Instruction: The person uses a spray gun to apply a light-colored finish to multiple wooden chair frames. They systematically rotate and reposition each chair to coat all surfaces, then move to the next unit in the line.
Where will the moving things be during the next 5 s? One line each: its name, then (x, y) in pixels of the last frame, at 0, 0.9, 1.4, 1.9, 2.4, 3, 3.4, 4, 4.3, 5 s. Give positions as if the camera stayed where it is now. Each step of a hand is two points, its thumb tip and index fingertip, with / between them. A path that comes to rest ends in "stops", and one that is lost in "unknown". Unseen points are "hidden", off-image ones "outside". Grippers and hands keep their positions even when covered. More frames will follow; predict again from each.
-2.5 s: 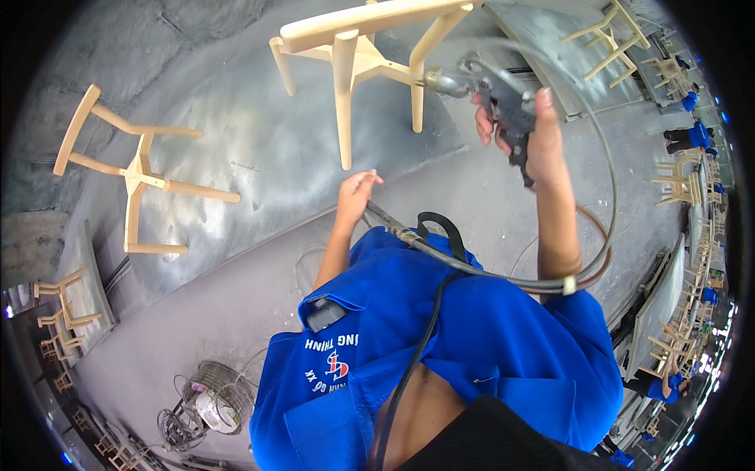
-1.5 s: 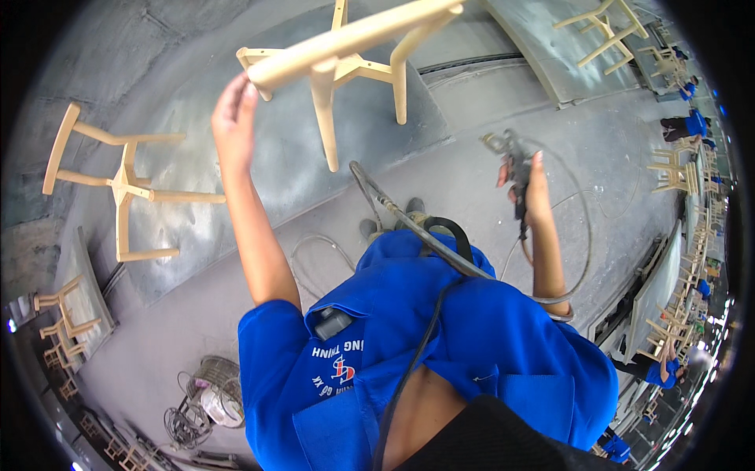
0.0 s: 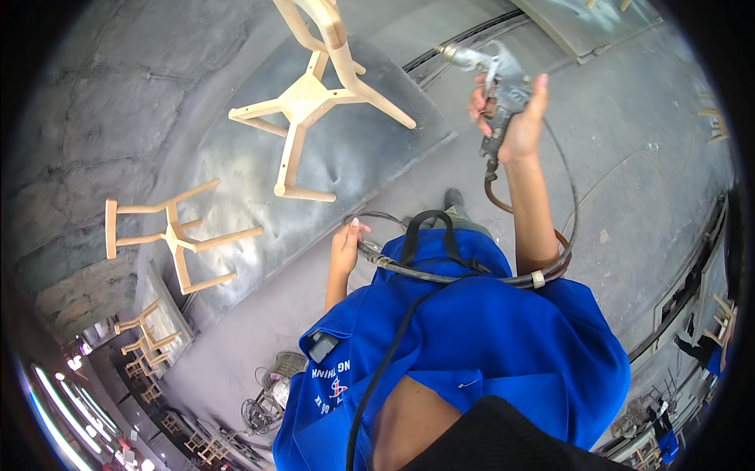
metal spray gun: (501, 82) (484, 153) (481, 194) (433, 191) (358, 198) (381, 191) (379, 197) (340, 155) (335, 155) (428, 128)
twin spray hoses: (472, 280) (462, 280) (373, 321) (382, 327) (401, 316) (403, 303) (382, 296) (334, 269) (329, 263) (385, 237)
left hand: (354, 221)/(368, 232) (347, 260)/(360, 270) (312, 261)/(325, 269) (304, 273)/(315, 281) (312, 265)/(320, 272) (322, 273)/(327, 281) (314, 295)/(317, 305) (288, 280)/(294, 286) (285, 277)/(290, 283) (319, 250)/(323, 253)
right hand: (549, 79)/(480, 83) (497, 139)/(479, 155) (524, 209)/(465, 184) (439, 188)/(433, 192) (368, 195)/(367, 206) (396, 171)/(371, 195) (386, 180)/(373, 198) (355, 146)/(332, 158) (349, 145)/(329, 155) (441, 117)/(423, 126)

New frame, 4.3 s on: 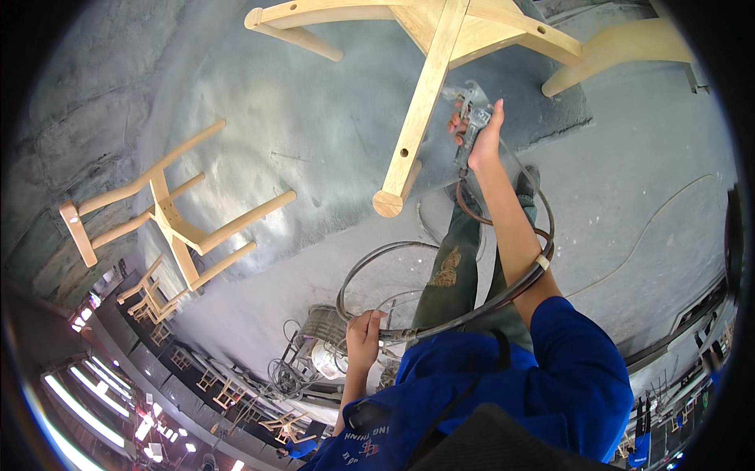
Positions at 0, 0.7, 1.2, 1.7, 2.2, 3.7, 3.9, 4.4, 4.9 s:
light wooden chair frame: (458, 26) (458, 26) (458, 26) (458, 26) (454, 15) outside stops
metal spray gun: (473, 110) (604, 114) (697, 103) (669, 175) (645, 277) (715, 193) (709, 162) (629, 154) (621, 180)
twin spray hoses: (474, 314) (562, 287) (625, 328) (593, 343) (565, 349) (657, 313) (622, 313) (553, 302) (503, 356)
left hand: (378, 313)/(384, 317) (462, 295)/(462, 294) (510, 286)/(508, 282) (476, 271)/(456, 243) (426, 141)/(419, 129) (525, 108)/(502, 102) (482, 204)/(485, 219) (409, 255)/(422, 268) (385, 251)/(400, 261)
right hand: (505, 102)/(458, 105) (628, 114)/(595, 106) unknown

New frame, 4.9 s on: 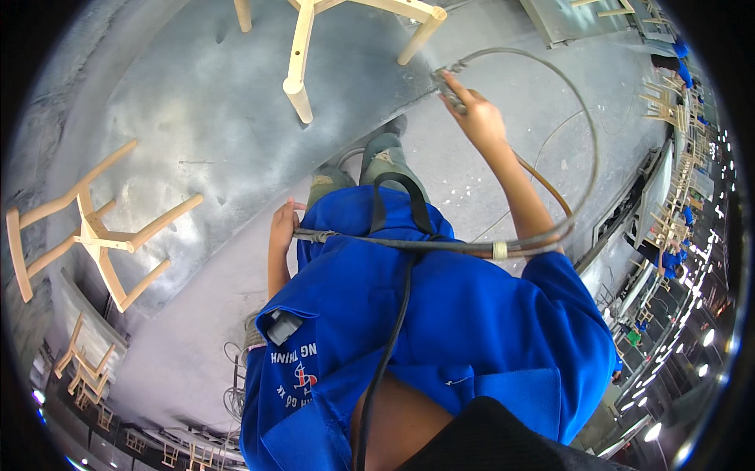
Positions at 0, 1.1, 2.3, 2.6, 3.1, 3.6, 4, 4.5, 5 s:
metal spray gun: (448, 85) (514, 73) (463, 133) (425, 129) (386, 119) (337, 58) (380, 96) (464, 62) (439, 12)
twin spray hoses: (413, 245) (509, 167) (441, 261) (437, 248) (410, 230) (373, 177) (396, 201) (450, 164) (472, 123)
left hand: (291, 198)/(304, 209) (403, 125)/(402, 158) (326, 187)/(334, 209) (328, 198)/(334, 220) (308, 219)/(320, 236) (296, 218)/(313, 233) (309, 190)/(322, 207) (356, 147)/(360, 158) (383, 132)/(384, 140)
right hand: (443, 100)/(445, 73) (532, 66)/(508, 72) (470, 142)/(459, 122) (440, 123)/(418, 129) (388, 107)/(383, 116) (350, 51)/(334, 58) (387, 88)/(378, 95) (476, 58)/(457, 58) (437, 8)/(433, 18)

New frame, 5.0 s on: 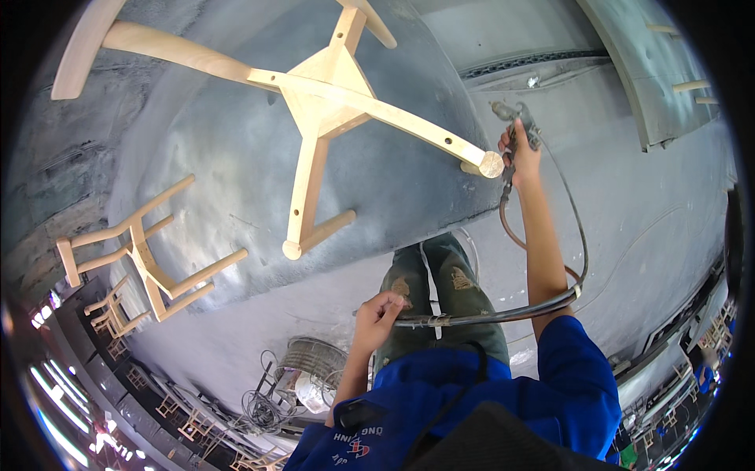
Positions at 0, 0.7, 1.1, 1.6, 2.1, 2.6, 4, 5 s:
metal spray gun: (518, 124) (638, 233) (456, 292) (310, 298) (240, 255) (242, 234) hidden hidden
twin spray hoses: (501, 316) (454, 418) (411, 425) (348, 414) (341, 415) (330, 383) (292, 425) outside
left hand: (400, 299)/(403, 303) (363, 334)/(373, 337) (322, 351)/(337, 355) (275, 346)/(295, 349) (273, 344)/(292, 348) (262, 348)/(281, 351) (248, 335)/(270, 339) (220, 379)/(248, 383)
right hand: (515, 118)/(510, 130) (653, 257)/(610, 229) (471, 289)/(451, 283) (298, 297)/(307, 285) (235, 270)/(258, 249) (233, 250)/(255, 227) unknown

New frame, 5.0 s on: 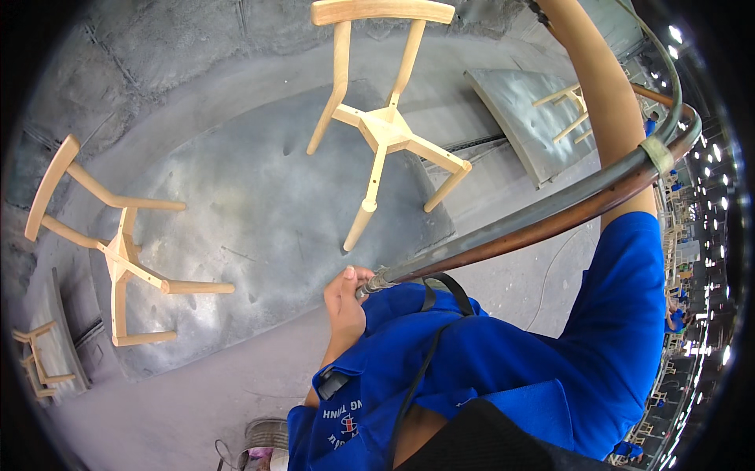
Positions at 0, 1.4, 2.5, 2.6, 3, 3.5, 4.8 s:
metal spray gun: (537, 11) (501, 149) (424, 136) (433, 126) (406, 79) (379, 97) (459, 329)
twin spray hoses: (519, 226) (526, 235) (486, 222) (494, 227) (454, 231) (418, 249) (428, 400)
left hand: (341, 264)/(366, 274) (463, 199)/(464, 220) (403, 240)/(417, 254) (398, 240)/(412, 253) (310, 241)/(341, 251) (288, 286)/(317, 291) (366, 342)/(371, 356)
right hand: outside (501, 139)/(495, 147) (422, 138)/(422, 134) (428, 128)/(429, 128) (400, 81)/(411, 92) (371, 87)/(381, 103) (480, 323)/(451, 323)

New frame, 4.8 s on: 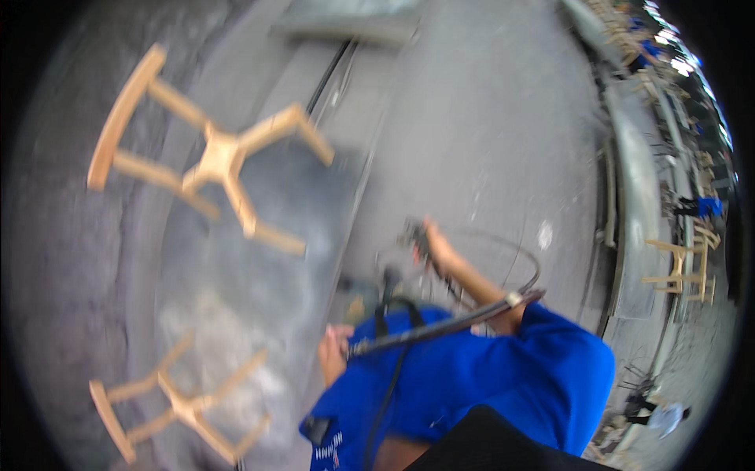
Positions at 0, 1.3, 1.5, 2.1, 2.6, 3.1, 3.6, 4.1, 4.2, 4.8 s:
metal spray gun: (418, 238) (257, 298) (242, 299) (163, 302) (116, 316) (275, 319) (442, 251) (443, 201) (445, 193) (404, 87)
twin spray hoses: (436, 329) (345, 421) (331, 432) (296, 423) (253, 401) (328, 367) (423, 333) (445, 281) (439, 257) (416, 130)
left hand: (327, 329)/(349, 333) (279, 419)/(299, 415) (276, 414)/(297, 410) (267, 412)/(285, 408) (269, 412)/(282, 405) (280, 392)/(296, 390) (328, 309)/(343, 319) (354, 247)/(366, 262) (350, 220)/(363, 236) (320, 125)/(336, 130)
right hand: (429, 216)/(408, 238) (254, 312)/(276, 292) (243, 321)/(264, 300) (167, 323)/(188, 301) (123, 335)/(130, 306) (263, 312)/(291, 320) (455, 234)/(433, 244) (462, 183)/(436, 198) (460, 173)/(437, 191) (411, 67)/(400, 91)

